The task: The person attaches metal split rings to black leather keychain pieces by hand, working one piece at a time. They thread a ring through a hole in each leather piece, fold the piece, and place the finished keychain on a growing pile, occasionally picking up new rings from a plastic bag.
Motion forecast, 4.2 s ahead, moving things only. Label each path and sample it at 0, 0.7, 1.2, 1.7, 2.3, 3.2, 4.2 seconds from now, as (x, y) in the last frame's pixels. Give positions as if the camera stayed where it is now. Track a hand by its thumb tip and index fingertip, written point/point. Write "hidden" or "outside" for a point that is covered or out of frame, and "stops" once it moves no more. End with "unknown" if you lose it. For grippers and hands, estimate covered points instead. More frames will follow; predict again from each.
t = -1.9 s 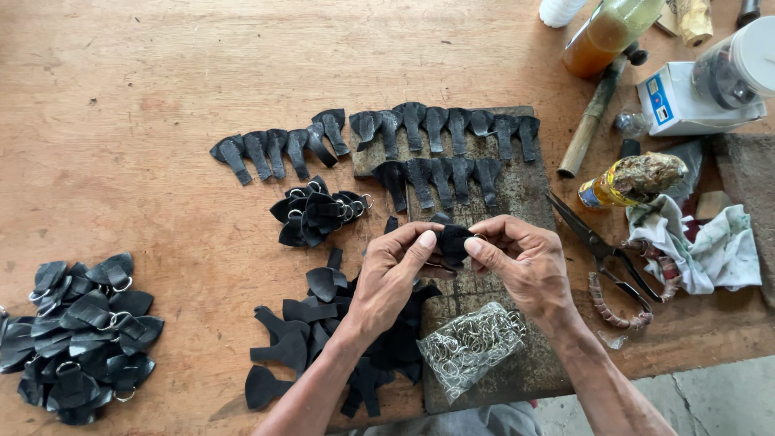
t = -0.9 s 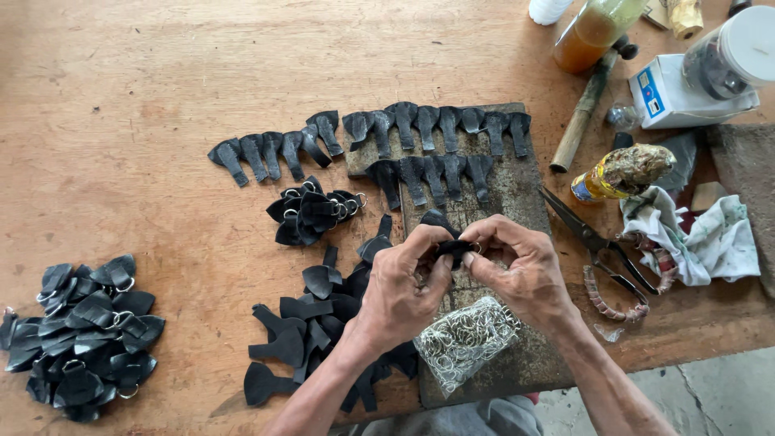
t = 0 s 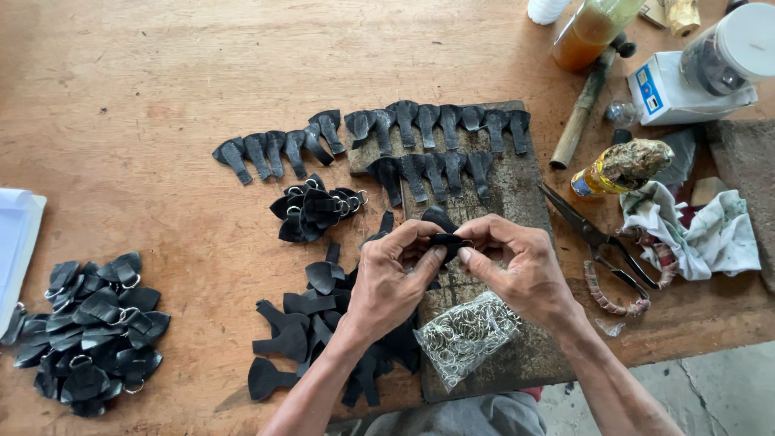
black leather keychain piece with ring: (447, 241) (440, 248) (441, 254) (444, 273) (376, 226) hidden hidden
black leather keychain piece: (437, 218) (437, 218) (437, 218) (437, 218) (437, 218) (437, 218) (445, 239)
clear plastic bag of metal rings: (466, 338) (466, 338) (466, 338) (466, 338) (466, 338) (487, 321) (460, 331)
left hand: (443, 252)/(445, 238) (429, 255)/(429, 245) (437, 264)/(442, 248) (441, 275)/(444, 266) (369, 230)/(377, 218) (481, 352)/(488, 288) (443, 253)/(434, 228)
right hand: (464, 255)/(456, 237) (454, 256)/(451, 245) (456, 266)/(454, 252) (459, 277)/(457, 261) (511, 247)/(504, 226) (509, 322)/(501, 294) (507, 264)/(502, 251)

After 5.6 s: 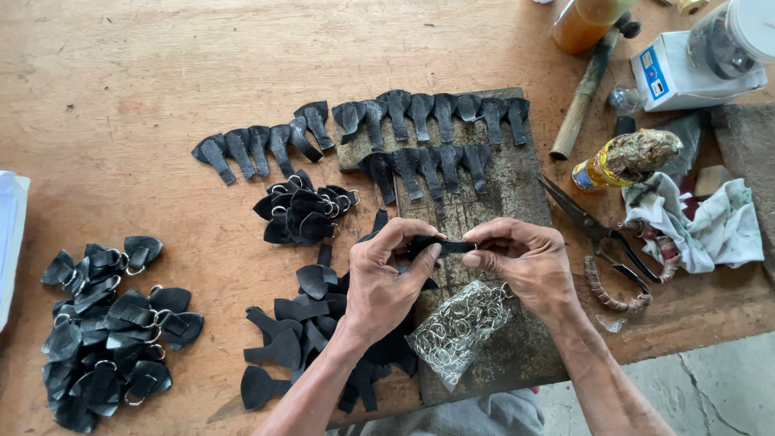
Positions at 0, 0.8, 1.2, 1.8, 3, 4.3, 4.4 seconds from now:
black leather keychain piece: (434, 245) (434, 245) (431, 251) (440, 239) (446, 257) (444, 247) (443, 243)
left hand: (437, 251)/(434, 235) (442, 249)/(434, 232) (452, 256)/(437, 242) (439, 246)/(437, 221) (458, 283)/(462, 239) (449, 261)/(446, 226) (453, 258)/(447, 226)

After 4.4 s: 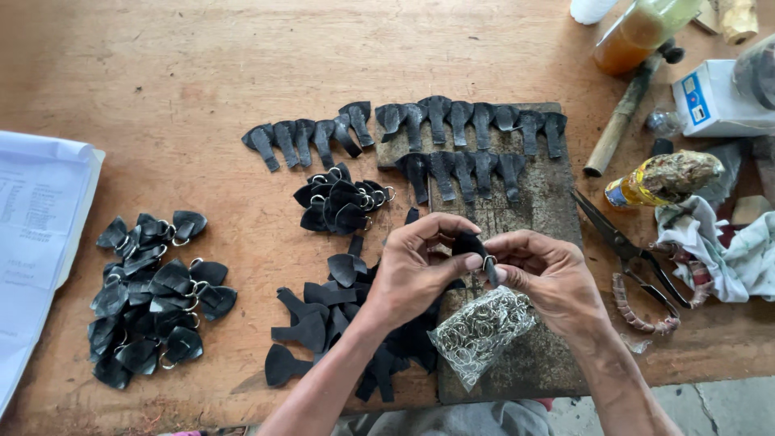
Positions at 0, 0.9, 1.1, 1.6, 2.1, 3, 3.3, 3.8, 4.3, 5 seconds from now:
small metal ring: (489, 262) (485, 252) (485, 253) (484, 248) (490, 241) (453, 233) (450, 231) (451, 230) (451, 235) hidden
left hand: (477, 264)/(474, 232) (473, 260)/(465, 219) (473, 263)/(471, 230) (461, 252)/(469, 234) (455, 242)/(469, 225) (450, 232)/(466, 226) (439, 229)/(457, 227) (441, 225)/(461, 225) (447, 230)/(467, 227) (459, 250)/(461, 235)
right hand: (498, 273)/(487, 244) (483, 263)/(480, 237) (484, 265)/(480, 243) (480, 263)/(474, 240) (487, 252)/(479, 236) (488, 240)/(481, 221) (486, 239)/(482, 221) (485, 236)/(483, 221) (482, 239)/(482, 226) (478, 260)/(473, 237)

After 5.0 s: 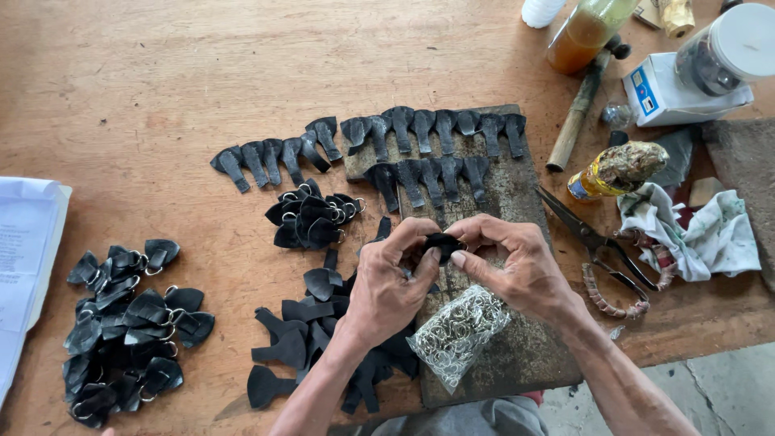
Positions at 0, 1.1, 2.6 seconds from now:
black leather keychain piece: (441, 246) (444, 260) (331, 224)
left hand: (435, 253)/(436, 238) (443, 259)/(441, 260) (322, 247)/(309, 218)
right hand: (456, 262)/(449, 240) (455, 254)/(453, 258) (368, 213)/(358, 190)

